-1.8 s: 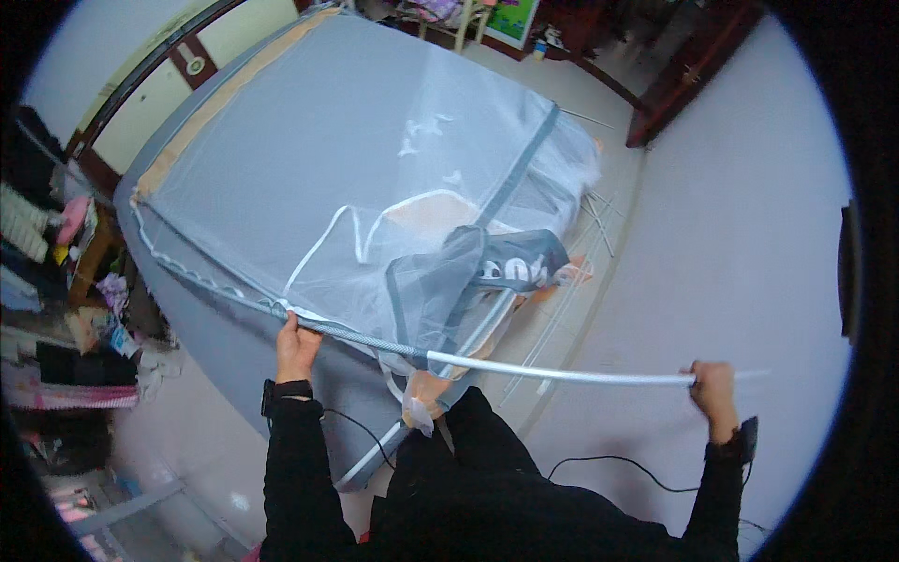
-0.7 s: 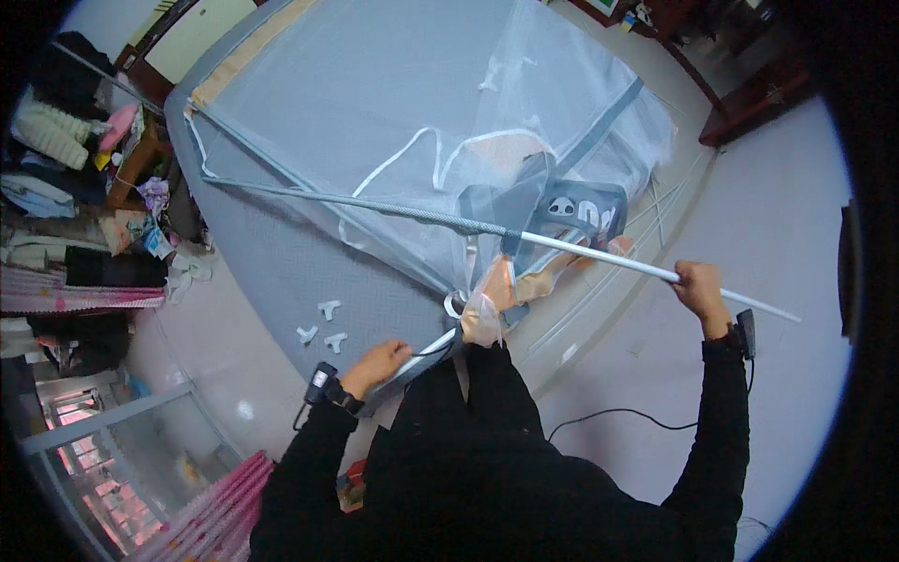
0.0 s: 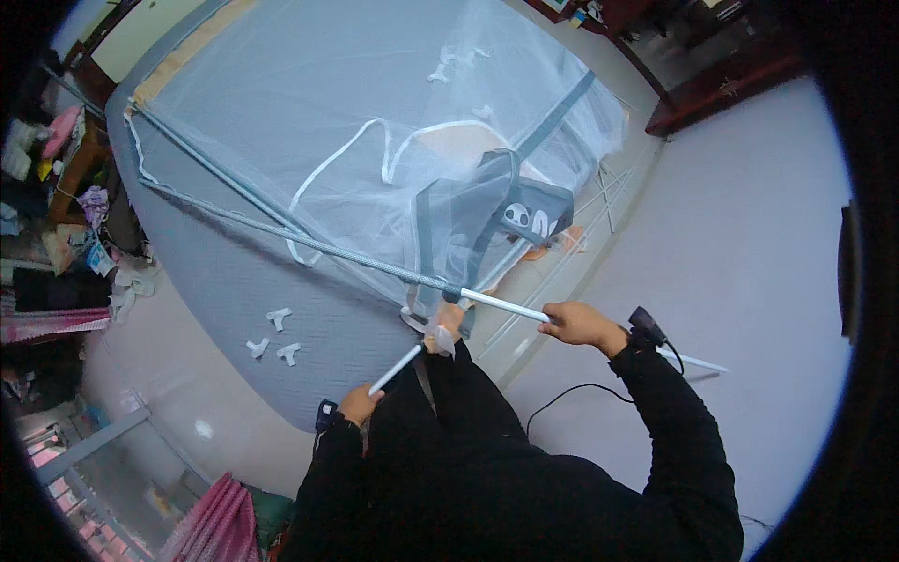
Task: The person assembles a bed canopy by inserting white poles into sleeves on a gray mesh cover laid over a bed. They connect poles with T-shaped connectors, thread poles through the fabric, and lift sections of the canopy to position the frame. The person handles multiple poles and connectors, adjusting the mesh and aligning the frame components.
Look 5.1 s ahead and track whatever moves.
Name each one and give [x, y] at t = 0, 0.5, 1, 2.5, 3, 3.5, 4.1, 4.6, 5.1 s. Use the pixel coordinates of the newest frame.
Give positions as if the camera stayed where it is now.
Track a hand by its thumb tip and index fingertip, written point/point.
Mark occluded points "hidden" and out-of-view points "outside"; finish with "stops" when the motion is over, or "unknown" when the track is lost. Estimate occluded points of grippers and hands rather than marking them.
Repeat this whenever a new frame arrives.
gray mesh canopy net: [384, 148] [379, 149] [381, 140] [381, 137] [382, 133] [417, 123] stops
long white pole: [454, 291] [448, 256] [450, 258] [410, 277] [409, 267] stops
long white pole: [419, 350] [361, 369] [345, 372] hidden hidden [198, 206] [604, 181] [627, 239] [599, 239]
left hand: [383, 392]/[376, 392] [195, 496]/[185, 490] [253, 451]/[244, 455] unknown
right hand: [541, 329]/[552, 323] [542, 301]/[554, 297] [534, 301]/[549, 295] [472, 311]/[475, 299] [412, 358]/[397, 326] [372, 357]/[370, 358] [609, 301]/[601, 308] [627, 270]/[620, 276] [581, 280]/[579, 278]

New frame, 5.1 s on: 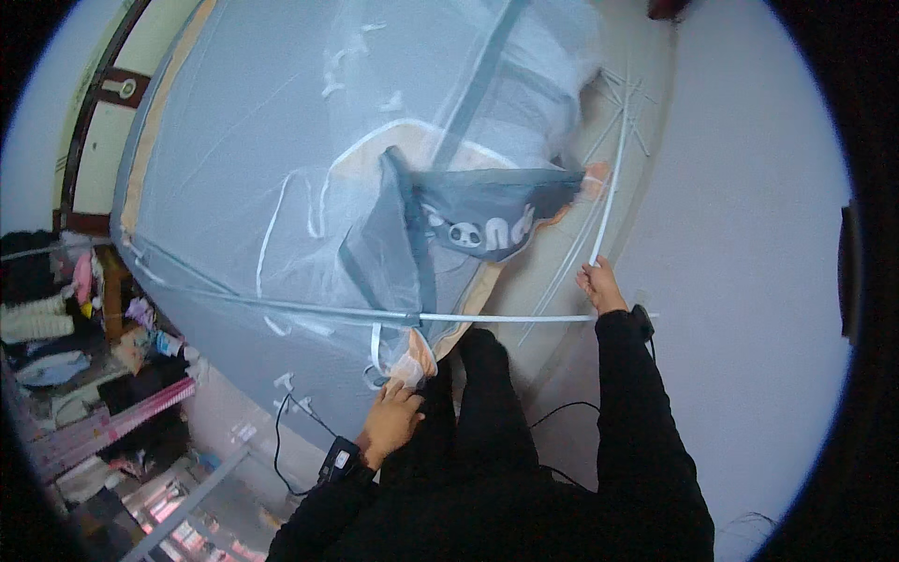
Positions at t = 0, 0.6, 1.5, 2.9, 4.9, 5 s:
gray mesh canopy net: [344, 162] [344, 162] [300, 168] [228, 180] [304, 186] [303, 180]
long white pole: [414, 318] [404, 319] [390, 432] [185, 371] [615, 172] [626, 164]
left hand: [420, 415]/[420, 400] [399, 422]/[397, 409] [338, 374]/[313, 347] [214, 338]/[208, 343] [367, 384]/[368, 378] [365, 386]/[364, 382]
right hand: [588, 262]/[587, 257] [539, 334]/[538, 312] [534, 428]/[538, 430] unknown

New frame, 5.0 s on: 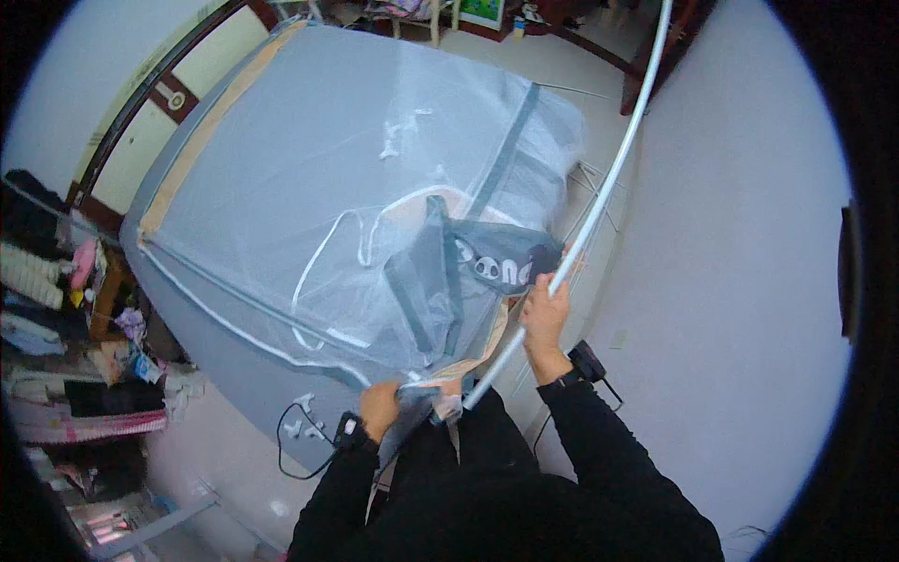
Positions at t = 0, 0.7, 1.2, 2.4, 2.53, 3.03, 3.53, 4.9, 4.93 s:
gray mesh canopy net: [358, 211] [383, 233] [378, 256] [307, 238] [300, 239] [324, 226] [348, 174] stops
long white pole: [607, 190] [588, 282] [562, 277] hidden hidden hidden hidden hidden hidden
long white pole: [270, 311] [270, 311] [270, 311] [295, 312] [300, 306] [319, 286] [302, 268] stops
left hand: [397, 395]/[395, 392] [378, 427]/[386, 427] [390, 442]/[397, 441] [377, 445]/[383, 438] [374, 440]/[378, 431] [376, 485]/[372, 477] outside [248, 556]/[251, 553] [245, 552]/[248, 549]
right hand: [541, 276]/[540, 281] [575, 325]/[580, 325] [557, 351]/[563, 341] [497, 406]/[511, 404] [520, 404]/[532, 401] [511, 357]/[510, 344] [437, 377]/[433, 372] [313, 488]/[320, 482] [310, 486]/[317, 480]

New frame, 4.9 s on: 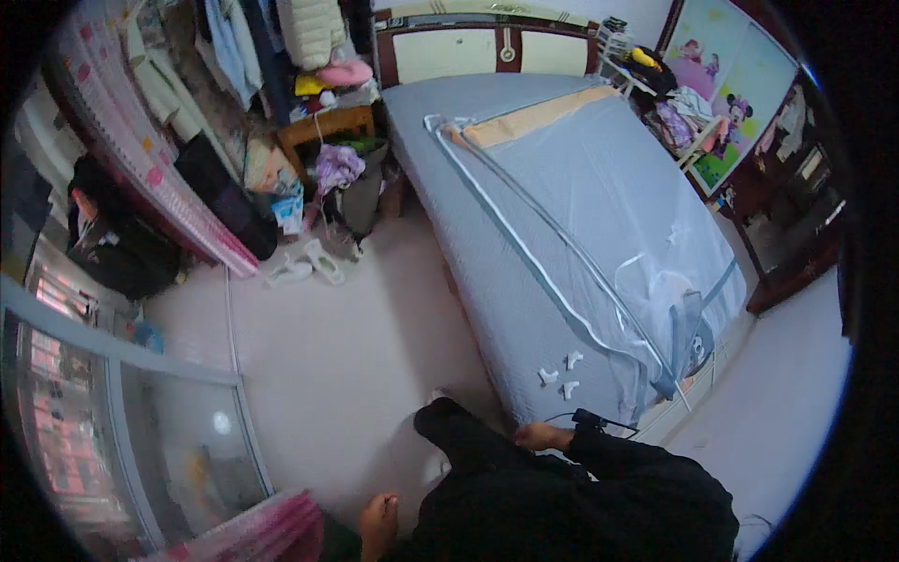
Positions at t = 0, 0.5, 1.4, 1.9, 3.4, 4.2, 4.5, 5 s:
gray mesh canopy net: [604, 228] [604, 228] [604, 228] [604, 228] [533, 87] [545, 70] [545, 65] [554, 55]
long white pole: [583, 260] [583, 260] [583, 260] [583, 260] [556, 195] [551, 184] [545, 176] [549, 155]
long white pole: [531, 107] [531, 107] [531, 107] [531, 107] [515, 108] [517, 78] [513, 74] [513, 69]
white three-way connector: hidden hidden [459, 131] [459, 131] [469, 91] [469, 69] [463, 64] [453, 74]
left hand: [393, 497]/[392, 494] [330, 336]/[331, 337] [418, 154]/[418, 156] [445, 145]/[446, 145] [467, 91]/[467, 93] [474, 72]/[472, 74] [471, 68]/[468, 70] [458, 78]/[454, 81]
right hand: [517, 444]/[519, 441] [464, 350]/[468, 350] [479, 259]/[483, 266] [496, 206]/[498, 211] [488, 100]/[494, 110] [489, 90]/[499, 99] [486, 90]/[493, 94] [481, 75]/[483, 83]

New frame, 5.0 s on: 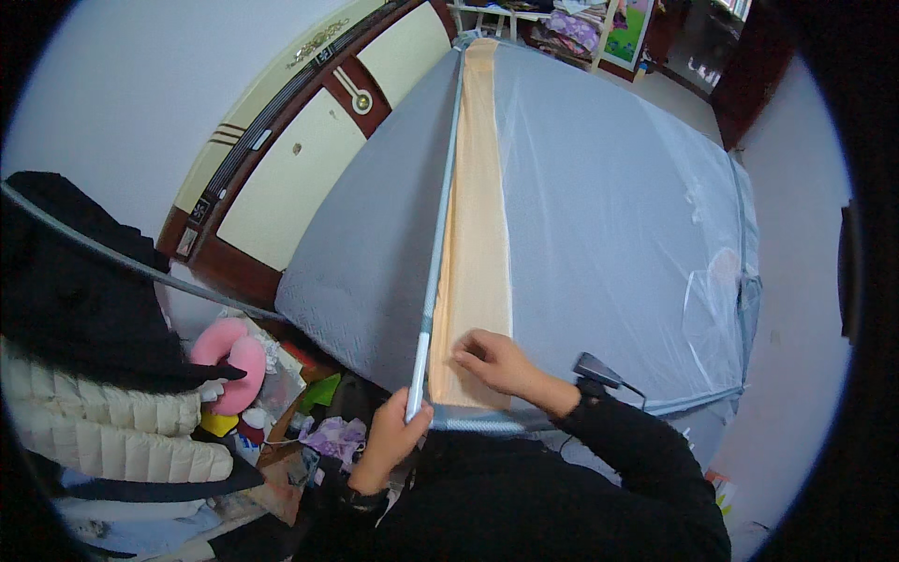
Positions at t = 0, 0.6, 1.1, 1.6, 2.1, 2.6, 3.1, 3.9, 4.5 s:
gray mesh canopy net: [604, 239] [602, 237] [592, 230] [593, 239] [578, 245] [573, 235] [588, 229] [624, 227] [624, 227]
long white pole: [632, 416] [642, 411] [633, 411] [634, 417] [612, 416] [595, 396] [630, 386] [647, 349] [647, 349]
long white pole: [447, 190] [449, 201] [450, 207] [448, 213] [435, 214] [390, 198] [432, 199] [501, 204] [549, 294]
white three-way connector: [413, 407] [424, 394] [421, 391] [416, 404] [401, 382] [330, 368] [403, 401] [529, 428] hidden
left hand: [431, 409]/[423, 407] [437, 392]/[434, 394] [433, 384]/[428, 385] [427, 397]/[420, 405] [409, 371]/[409, 382] [320, 335]/[330, 348] [408, 391]/[410, 392] [481, 404]/[490, 402] [525, 419]/[526, 411]
right hand: [457, 357]/[466, 358] [432, 284]/[429, 296] [442, 267]/[425, 278] [440, 268]/[421, 282] [436, 416]/[453, 400] [462, 380]/[480, 375] [474, 365]/[485, 360] [515, 333]/[510, 343] [575, 546]/[577, 551]

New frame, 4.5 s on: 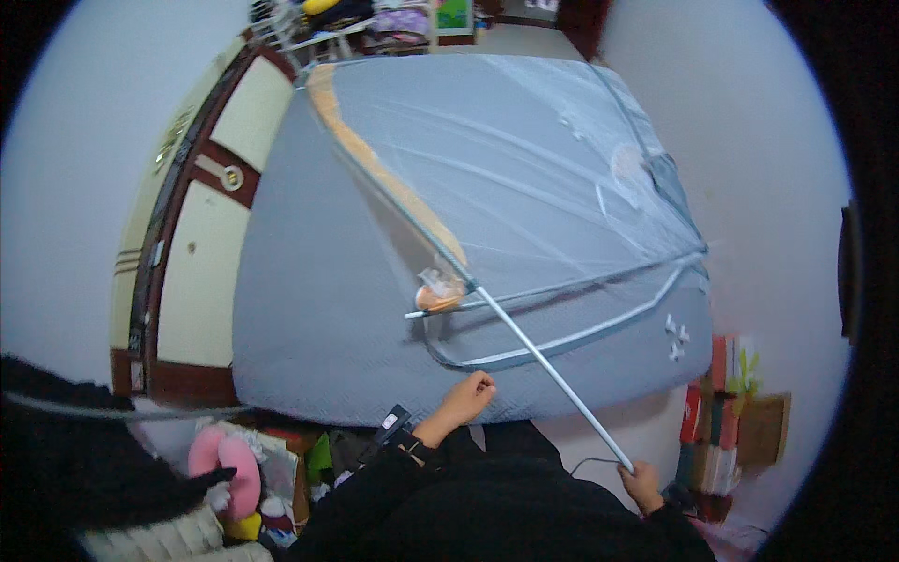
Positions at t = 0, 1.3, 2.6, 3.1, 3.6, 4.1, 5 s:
long white pole: [461, 273] [697, 436] [730, 352] [751, 365] [739, 407] [717, 400] [689, 364]
left hand: [496, 389]/[493, 382] [590, 389]/[583, 386] [670, 372]/[647, 370] [639, 385]/[627, 381] [700, 418]/[679, 412] [665, 409]/[641, 402] [687, 373]/[664, 375]
right hand: [620, 470]/[626, 473] [778, 457]/[779, 460] unknown

